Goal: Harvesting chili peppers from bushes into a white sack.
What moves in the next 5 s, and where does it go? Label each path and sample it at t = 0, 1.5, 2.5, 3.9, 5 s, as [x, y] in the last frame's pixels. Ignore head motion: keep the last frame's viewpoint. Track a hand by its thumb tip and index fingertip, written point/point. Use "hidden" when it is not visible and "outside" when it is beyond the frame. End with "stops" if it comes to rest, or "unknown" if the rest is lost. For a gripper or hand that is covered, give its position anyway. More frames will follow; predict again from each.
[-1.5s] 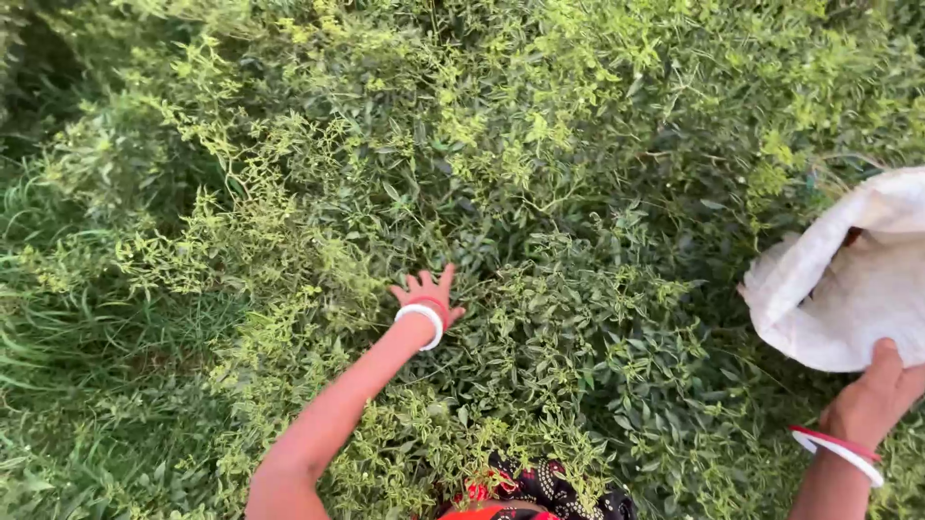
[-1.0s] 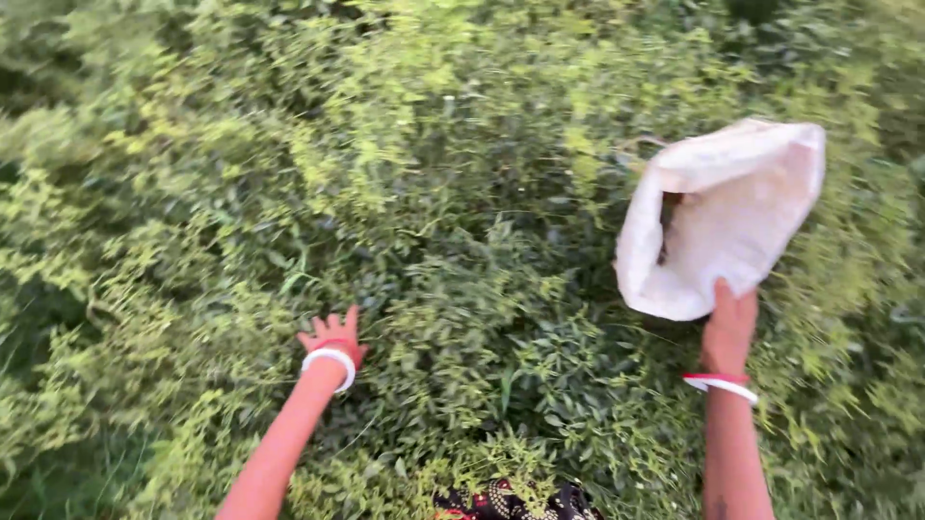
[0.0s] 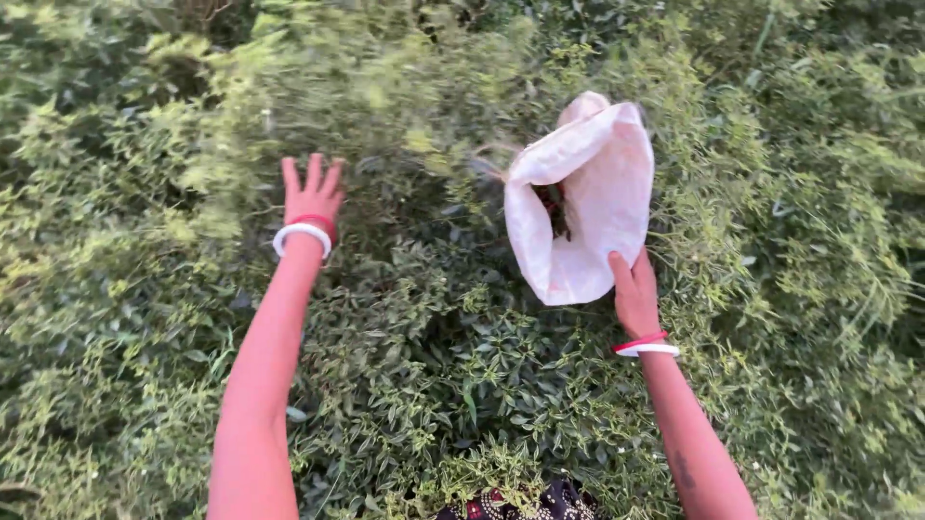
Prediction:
left hand: [331, 209]/[338, 192] [515, 492]/[544, 451] [415, 393]/[420, 379] [207, 375]/[223, 355] [267, 445]/[231, 427]
right hand: [616, 254]/[617, 232] [620, 251]/[616, 231] [606, 241]/[607, 222] [609, 238]/[610, 209] [634, 231]/[620, 218]

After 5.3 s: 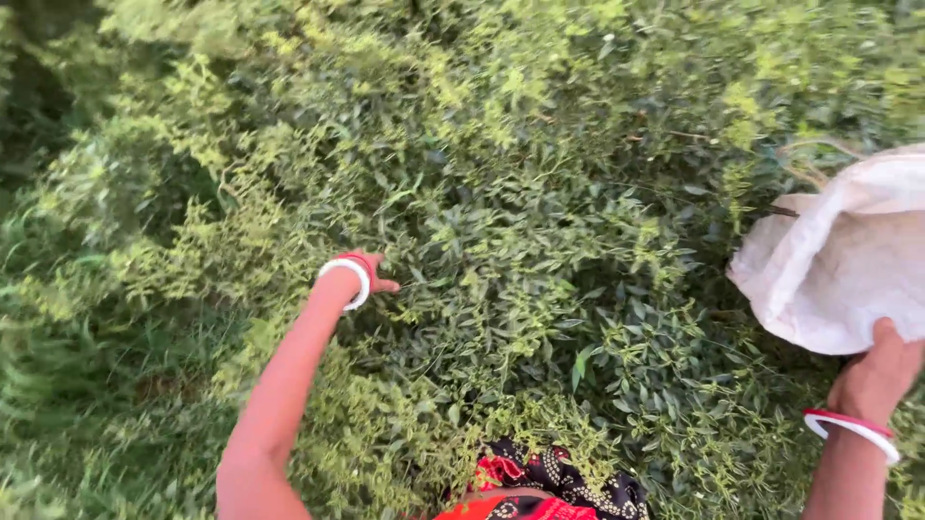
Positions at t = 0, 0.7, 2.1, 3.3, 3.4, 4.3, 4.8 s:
white sack: [841, 253] [895, 252] [871, 257] [873, 261] [875, 264] [866, 280] [852, 274]
left hand: [397, 288]/[381, 255] [561, 101]/[568, 71] [638, 187]/[638, 168] [587, 77]/[637, 71] [591, 85]/[643, 80] [599, 432]/[643, 432] [615, 425]/[656, 417]
right hand: [883, 322]/[894, 298] [887, 329]/[918, 302] [886, 331]/[920, 305] [883, 337]/[903, 316] [884, 339]/[904, 317] [880, 349]/[889, 329] [876, 350]/[888, 327]

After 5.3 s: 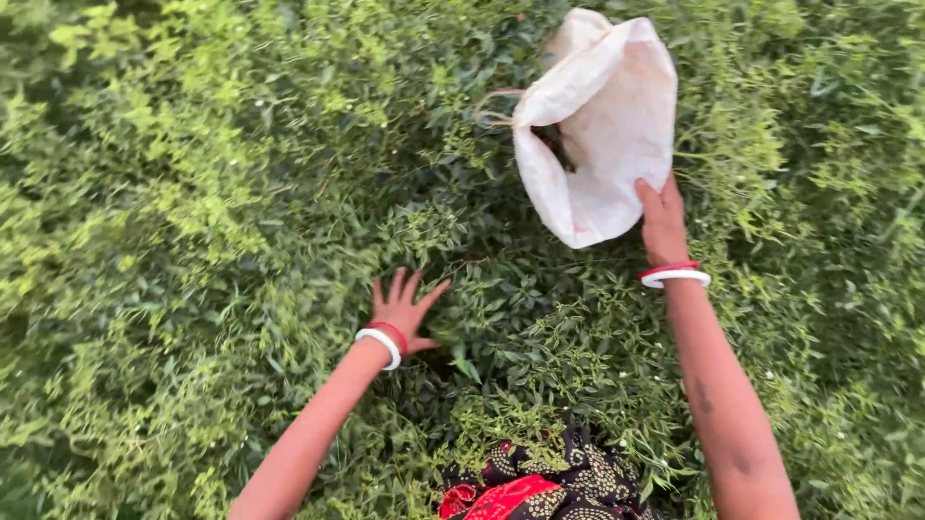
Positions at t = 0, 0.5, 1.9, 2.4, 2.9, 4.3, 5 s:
white sack: [598, 130] [598, 108] [588, 102] [573, 100] [557, 101] [575, 84] [585, 90]
left hand: [441, 346]/[442, 279] [313, 309]/[321, 292] [360, 320]/[364, 315] [451, 344]/[446, 342] [332, 334]/[324, 319] [385, 325]/[404, 331] [403, 301]/[423, 308]
right hand: [639, 183]/[642, 157] [638, 169]/[643, 135] [628, 164]/[638, 126] [610, 162]/[619, 124] [602, 158]/[609, 119] [608, 160]/[624, 121] [618, 160]/[631, 124]

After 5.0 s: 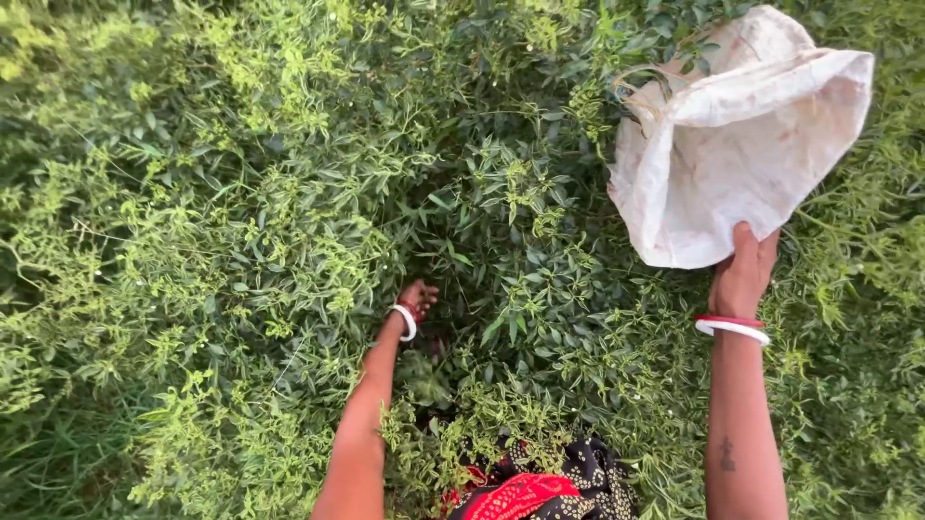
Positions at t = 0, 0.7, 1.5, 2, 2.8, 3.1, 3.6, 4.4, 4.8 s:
white sack: [734, 142] [728, 152] [670, 153] [654, 141] [659, 140] [672, 136] [671, 141] [671, 150] [696, 151]
green chili pepper: hidden hidden [482, 289] [661, 244] hidden hidden hidden hidden hidden
left hand: [425, 273]/[442, 286] [438, 295]/[443, 299] [483, 284]/[491, 288] [658, 253]/[666, 239] [572, 368]/[588, 337] [547, 382]/[562, 361] [548, 328]/[555, 274] [393, 271]/[401, 253] [307, 255]/[290, 212]
right hand: [742, 225]/[766, 193] [736, 227]/[753, 198] [699, 224]/[706, 202] [691, 215]/[703, 192] [687, 213]/[696, 188] [704, 209]/[714, 182] [700, 211]/[707, 185] [690, 221]/[699, 195] [704, 228]/[719, 200]

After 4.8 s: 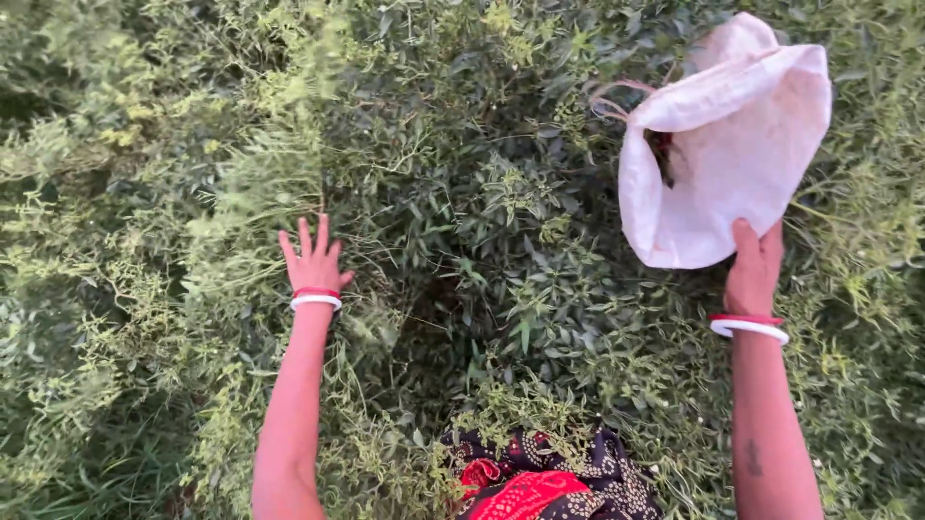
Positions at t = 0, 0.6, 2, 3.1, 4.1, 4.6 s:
white sack: [723, 147] [714, 142] [710, 158] [702, 154] [741, 136] [766, 157]
left hand: [353, 277]/[338, 238] [411, 294]/[405, 262] [468, 282]/[448, 254] [345, 314]/[313, 292] [391, 183]/[387, 173] [479, 79]/[487, 48]
right hand: [739, 224]/[753, 194] [729, 222]/[749, 188] [749, 227]/[768, 191] [759, 216]/[751, 209] [752, 212]/[770, 179] [783, 227]/[796, 200]

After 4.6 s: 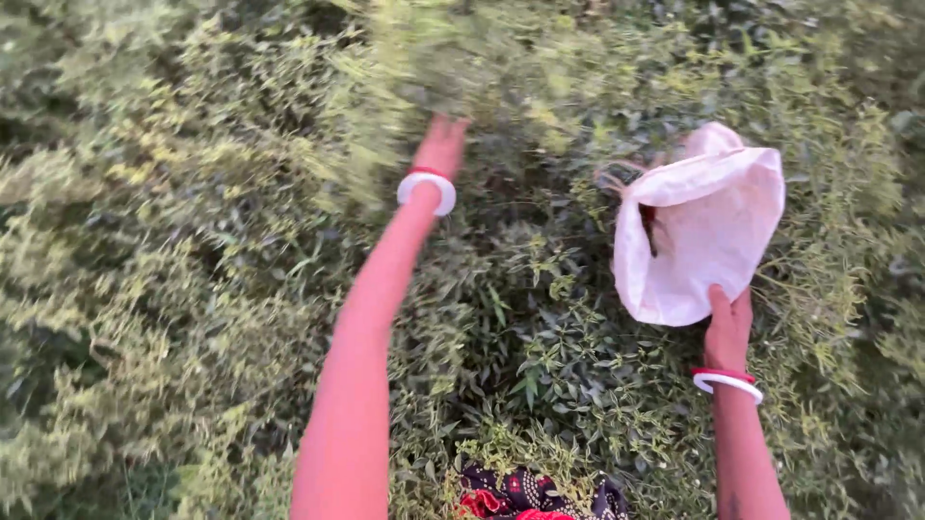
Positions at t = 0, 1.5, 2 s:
white sack: [697, 227] [649, 239] [629, 228]
left hand: [453, 157]/[460, 132] [430, 295]/[430, 277] [587, 282]/[558, 211]
right hand: [717, 286]/[726, 263] [682, 295]/[685, 276] [665, 288]/[670, 269]

